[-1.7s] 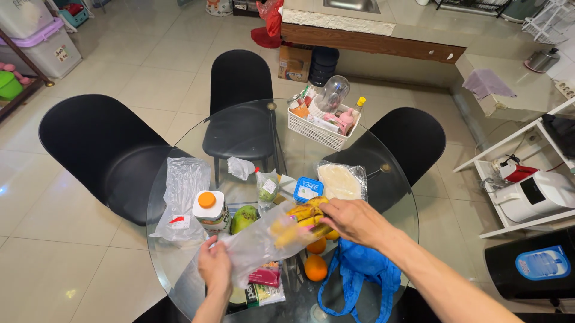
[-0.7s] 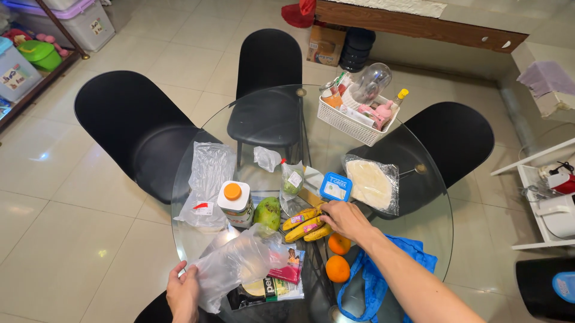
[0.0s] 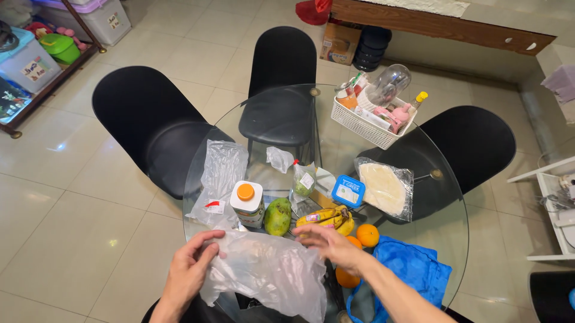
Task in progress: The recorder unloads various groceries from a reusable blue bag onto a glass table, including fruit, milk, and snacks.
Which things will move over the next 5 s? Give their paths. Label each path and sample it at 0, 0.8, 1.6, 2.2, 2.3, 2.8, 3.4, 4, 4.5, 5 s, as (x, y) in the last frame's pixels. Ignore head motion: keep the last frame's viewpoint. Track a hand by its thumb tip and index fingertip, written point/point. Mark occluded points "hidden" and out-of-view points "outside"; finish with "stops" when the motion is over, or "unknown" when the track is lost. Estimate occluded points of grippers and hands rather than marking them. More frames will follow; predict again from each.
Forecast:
plain clear plastic bag: (265, 271) (280, 183) (217, 125) (216, 180) (217, 182) stops
clear plastic bag with red tape: (297, 174) (297, 174) (297, 174) (297, 174) (297, 174) (287, 162) (321, 143) (354, 207) (364, 180) (366, 180)
green avocado: (303, 185) (303, 185) (303, 185) (303, 185) (303, 185) (303, 185) (324, 212) (355, 250) hidden hidden
left hand: (216, 248)/(223, 236) (211, 233)/(224, 161) (208, 184)/(159, 133) (222, 212)/(189, 203) (214, 212)/(183, 206) (198, 220)/(172, 208) (329, 184)/(327, 165) (363, 224)/(354, 189) (375, 233)/(376, 203) (375, 235)/(378, 205)
right hand: (321, 259)/(297, 238) (375, 152)/(368, 134) (379, 152)/(372, 141) (340, 180)/(336, 174) (329, 180)/(325, 172) (300, 168)/(299, 163) (340, 149)/(337, 149) (378, 218)/(376, 205) (387, 228)/(385, 215) (386, 230)/(389, 223)

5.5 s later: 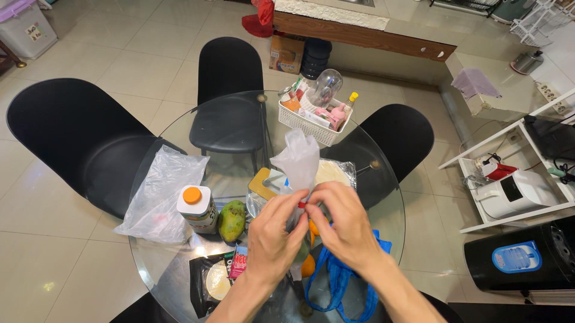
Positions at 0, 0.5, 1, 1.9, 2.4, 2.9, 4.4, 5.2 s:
clear plastic bag with red tape: (299, 168) (275, 180) (263, 204) (276, 226) (272, 217) (266, 202) (262, 194) (295, 187)
left hand: (305, 216)/(303, 190) (309, 219)/(297, 196) (293, 213)/(290, 203) (298, 224)/(293, 216) (290, 215)/(288, 208) (280, 197)/(276, 194) (273, 189)/(270, 185) (310, 197)/(307, 188)
right hand: (310, 208)/(313, 203) (307, 211)/(306, 205) (309, 212)/(313, 203) (306, 211)/(313, 183) (301, 203)/(314, 173) (313, 194)/(326, 170) (322, 210)/(332, 196) (326, 197)/(325, 191)

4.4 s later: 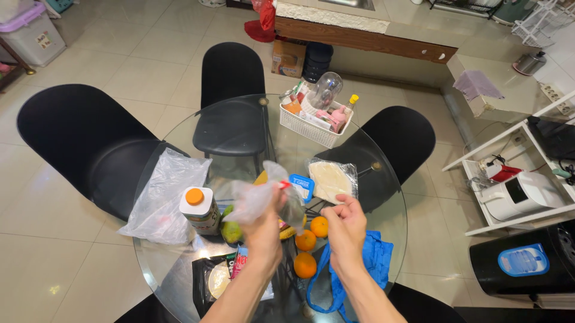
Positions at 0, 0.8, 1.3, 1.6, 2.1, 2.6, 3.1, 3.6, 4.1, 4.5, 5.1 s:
clear plastic bag with red tape: (265, 195) (298, 187) (303, 180) (307, 176) (309, 169) (277, 195) (271, 216) (274, 231) (284, 232) (291, 244) (284, 243)
left hand: (276, 190)/(272, 186) (312, 197)/(309, 188) (321, 192)/(318, 182) (319, 191)/(302, 187) (316, 209)/(315, 204) (285, 221)/(283, 221) (281, 240)/(277, 249) (282, 253)/(283, 261) (282, 253)/(281, 255) (278, 246)/(276, 251) (281, 250)/(280, 247)
right hand: (324, 211)/(334, 197) (328, 196)/(327, 191) (329, 202)/(326, 208) (328, 205)/(324, 212) (321, 205)/(313, 210) (291, 225)/(285, 225) (286, 242)/(282, 246) (286, 255)/(282, 256) (289, 257)/(284, 261) (296, 253)/(294, 255) (302, 236)/(300, 239)

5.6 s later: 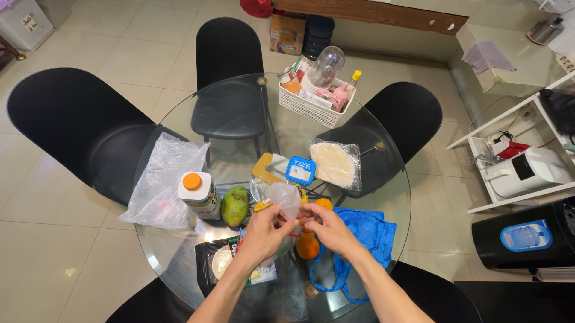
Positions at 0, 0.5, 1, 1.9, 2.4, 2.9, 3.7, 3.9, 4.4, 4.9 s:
clear plastic bag with red tape: (286, 208) (297, 208) (289, 231) (305, 231) (321, 218) (298, 217) (339, 220) (332, 228) (316, 212) (159, 124)
green avocado: hidden hidden hidden hidden hidden hidden hidden (280, 217) (289, 204) (357, 180)
left hand: (295, 223)/(289, 220) (302, 221)/(291, 223) (294, 241)/(279, 240) (284, 246)/(294, 210) (307, 240)/(321, 198) (312, 248)/(337, 207) (310, 202)/(310, 175) (268, 176)/(272, 178) (250, 172)/(254, 181) (103, 162)/(117, 160)
right hand: (307, 224)/(297, 208) (311, 204)/(301, 189) (301, 225)/(300, 216) (305, 251)/(299, 244) (287, 221)/(281, 203) (289, 229)/(289, 221) (290, 219)/(273, 180) (280, 239)/(272, 195) (289, 224)/(296, 180) (371, 181)/(365, 168)

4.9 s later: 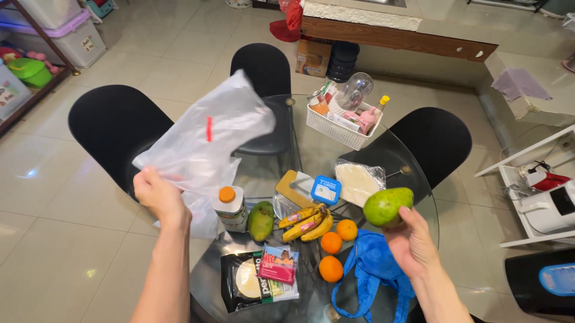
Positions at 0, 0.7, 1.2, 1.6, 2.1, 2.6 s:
clear plastic bag with red tape: (208, 139) (197, 188) (205, 193) stops
green avocado: (387, 206) (357, 222) (349, 224) (331, 223) (332, 226) (336, 232)
left hand: (151, 169)/(163, 168) (170, 219)/(146, 232) (166, 216)/(139, 214) (322, 221)/(321, 205) (323, 221)/(329, 205) (333, 233)/(329, 213)
right hand: (402, 209)/(395, 195) (377, 216)/(347, 210) (366, 219)/(343, 205) (323, 237)/(338, 210) (323, 243)/(344, 213) (326, 249)/(347, 216)

